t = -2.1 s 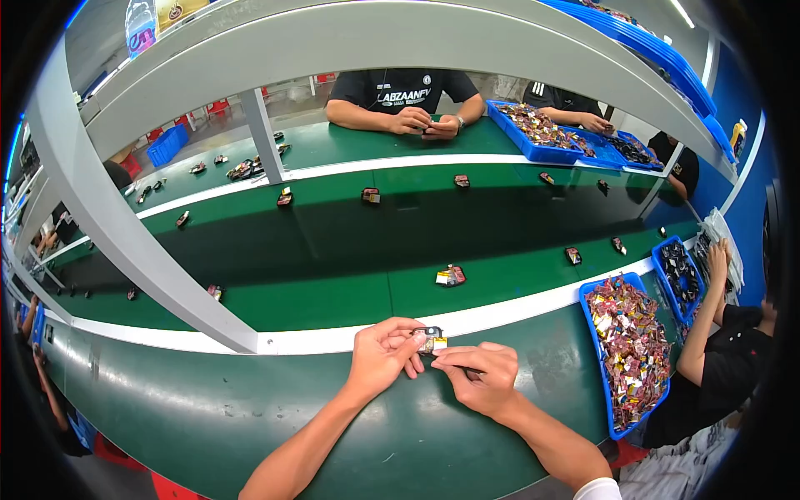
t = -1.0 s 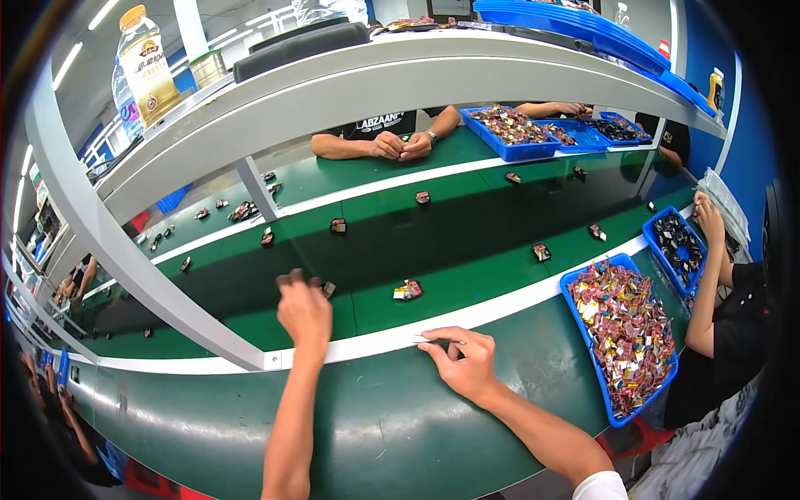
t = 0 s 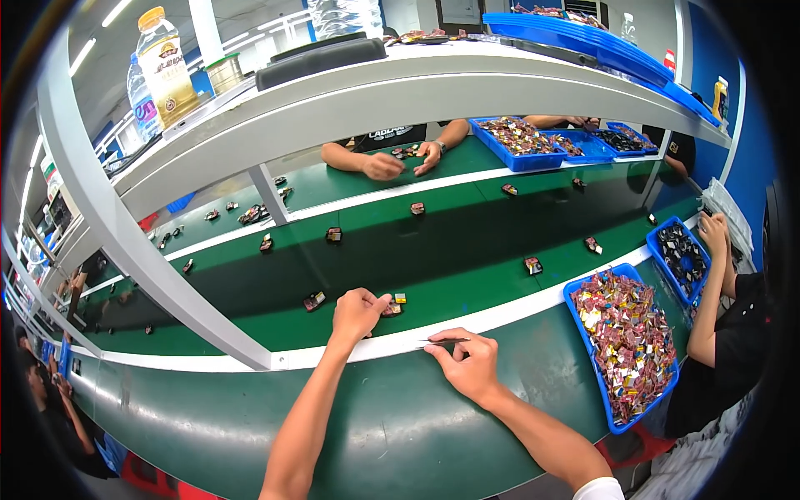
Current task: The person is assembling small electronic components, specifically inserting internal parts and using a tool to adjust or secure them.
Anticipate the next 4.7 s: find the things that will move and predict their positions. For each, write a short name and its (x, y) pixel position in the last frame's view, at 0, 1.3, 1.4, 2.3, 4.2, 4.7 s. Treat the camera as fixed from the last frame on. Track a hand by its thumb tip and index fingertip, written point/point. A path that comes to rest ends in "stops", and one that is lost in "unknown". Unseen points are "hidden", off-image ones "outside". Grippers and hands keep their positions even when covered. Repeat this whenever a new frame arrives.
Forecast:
small black electronic module with battery: (392, 304) (403, 349) (403, 349) stops
left hand: (387, 301)/(375, 309) (408, 343)/(410, 345) (409, 343)/(410, 345) (413, 347)/(414, 345) (406, 346)/(415, 343) (406, 345)/(416, 342)
right hand: (430, 345)/(436, 340) (436, 353)/(442, 348) (437, 353)/(443, 347) (437, 350)/(441, 347) (434, 358)/(438, 353) (431, 361)/(436, 355)

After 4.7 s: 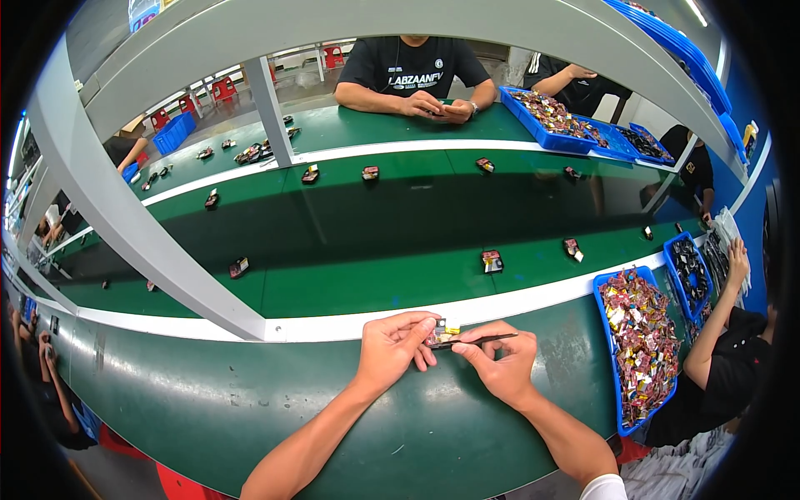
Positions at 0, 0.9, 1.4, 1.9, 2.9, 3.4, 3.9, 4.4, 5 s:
black tweezers: (479, 340) (468, 345) (465, 338) (461, 339) (485, 324) (480, 329) (480, 327) (488, 320) (487, 324)
small black electronic module with battery: (442, 332) (421, 308) (322, 259) stops
small black electronic module with battery: (491, 261) (491, 261) (491, 261) (476, 273) (448, 332) (445, 330) (439, 325) (450, 336) (443, 326)
left hand: (431, 322)/(439, 319) (407, 302)/(409, 294) (413, 236)/(409, 233) (439, 261)/(430, 256) (433, 323)/(433, 316) (433, 323)/(433, 315) (424, 314)/(425, 314) (432, 324)/(435, 323) (428, 317)/(430, 317)
right hand: (458, 344)/(465, 338) (452, 342)/(455, 341) (449, 339)/(458, 334) (445, 338)/(452, 333) (461, 332)/(468, 325) (460, 334)/(467, 328) (462, 332)/(469, 325) stops

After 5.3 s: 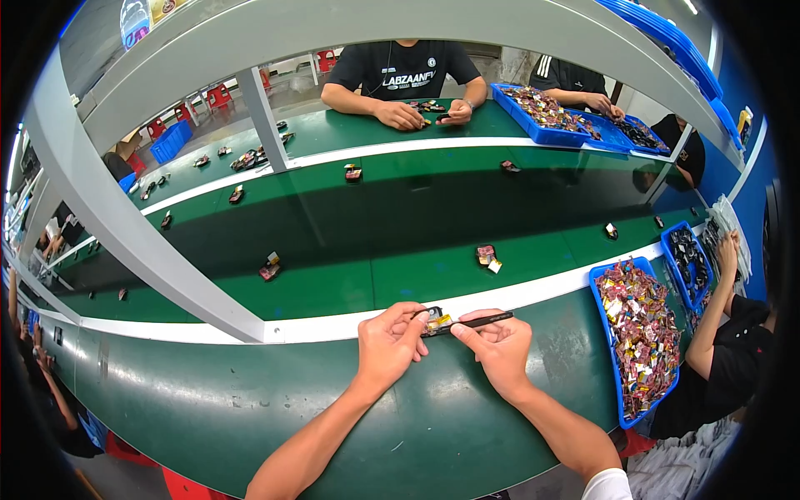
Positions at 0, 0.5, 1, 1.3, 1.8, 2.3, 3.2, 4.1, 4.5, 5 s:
black tweezers: (476, 322) (475, 323) (480, 320) (481, 320) (480, 327) (478, 331) (474, 336) (472, 342) (472, 348) (472, 338)
small black electronic module with battery: (435, 321) (437, 323) (440, 325) (441, 326) (439, 327) (440, 327) (439, 328) (438, 328) (439, 325) (357, 262)
left hand: (424, 316)/(426, 311) (429, 319)/(430, 312) (431, 323)/(434, 313) (430, 322)/(434, 315) (430, 320)/(435, 316) (429, 318)/(434, 314) (431, 320)/(435, 317) (431, 320)/(435, 317) (432, 324)/(435, 314) (344, 260)/(343, 256)
right hand: (458, 329)/(462, 320) (456, 330)/(461, 321) (460, 327)/(463, 322) (460, 328)/(464, 323) (456, 333)/(462, 327) (454, 335)/(460, 331) (452, 340)/(458, 335) (450, 343)/(456, 339) (451, 341)/(452, 341) (453, 332)/(460, 329)

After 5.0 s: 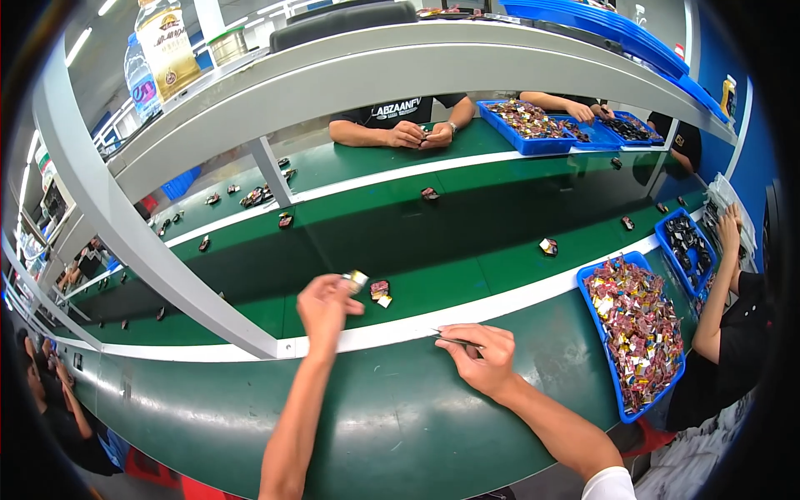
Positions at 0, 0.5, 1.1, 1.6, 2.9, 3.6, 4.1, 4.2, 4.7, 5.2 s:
black tweezers: (462, 344) (463, 341) (462, 327) (473, 328) stops
small black electronic module with battery: (354, 281) (262, 283) stops
small black electronic module with battery: (380, 292) (373, 294) (407, 321) (428, 331) stops
left hand: (348, 282)/(348, 279) (375, 285)/(368, 280) (402, 314)/(404, 313) (425, 330)/(425, 328) (423, 327)/(423, 323) stops

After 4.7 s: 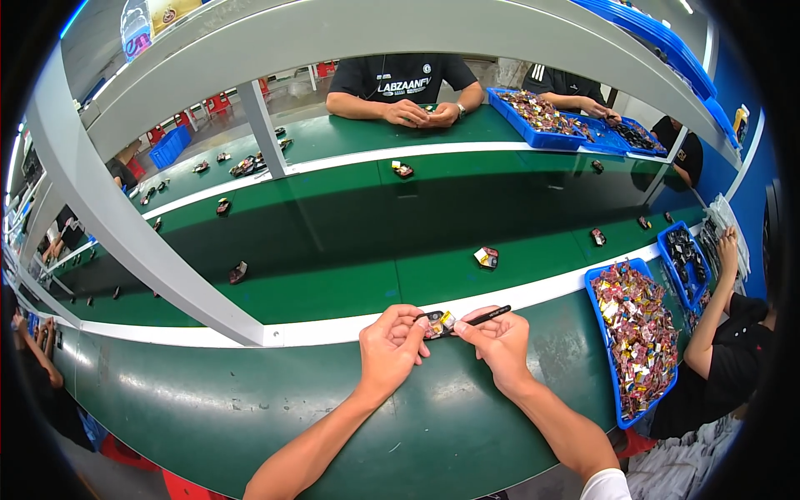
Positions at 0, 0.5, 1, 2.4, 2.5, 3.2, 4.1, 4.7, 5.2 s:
black tweezers: (480, 319) (480, 320) (482, 318) (475, 332) (475, 331) (460, 353) (465, 354) (465, 338) (463, 338)
small black electronic module with battery: (439, 324) (437, 324) (440, 322) (435, 326) (435, 325) (435, 326) (437, 327) (351, 267) (305, 272)
small black electronic module with battery: (486, 257) (486, 257) (486, 257) (486, 257) (486, 257) (486, 257) (486, 257) (486, 257) (409, 285)
left hand: (424, 321)/(423, 315) (426, 322)/(425, 312) (427, 322)/(432, 308) (425, 322)/(430, 312) (425, 322)/(430, 312) (425, 322)/(429, 316) (431, 329)/(431, 317) (343, 269)/(341, 263) (377, 261)/(379, 255)
right hand: (459, 326)/(463, 323) (459, 326)/(463, 323) (462, 324)/(466, 319) (454, 336)/(460, 329) (454, 337)/(459, 329) (449, 345)/(447, 350) (449, 347)/(448, 350) (450, 336)/(457, 332) (447, 335)/(454, 329)

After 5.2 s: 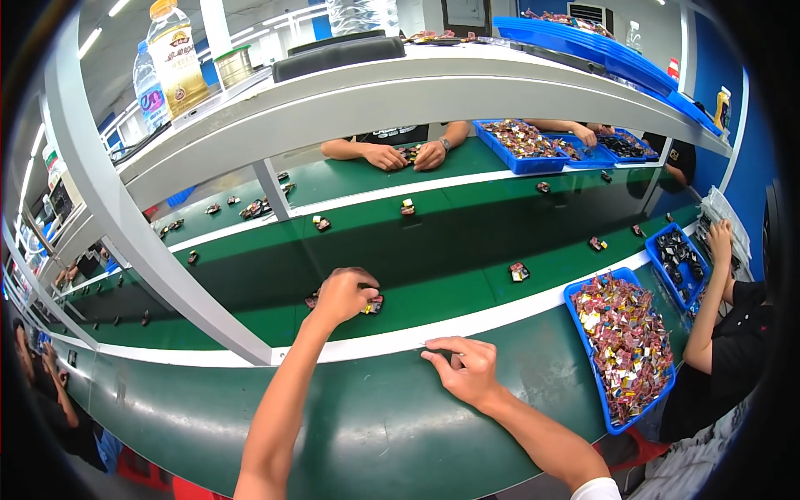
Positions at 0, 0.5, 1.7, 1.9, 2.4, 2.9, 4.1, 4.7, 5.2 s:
black tweezers: (444, 354) (442, 353) (459, 339) (461, 335) (464, 336) (459, 348) (451, 363) stops
small black electronic module with battery: (372, 304) (369, 311) (404, 335) stops
left hand: (370, 291)/(372, 285) (362, 302)/(359, 300) (419, 338)/(420, 333) (419, 340)/(423, 333) (418, 338)/(424, 334) (416, 337)/(422, 334) (414, 338)/(423, 340) (413, 337)/(422, 339) (419, 343)/(425, 336)
right hand: (430, 352)/(434, 346) (428, 352)/(433, 348) (441, 345)/(448, 339) (443, 341)/(448, 339) (443, 343)/(448, 339) (438, 351)/(442, 346) (431, 360)/(433, 357) stops

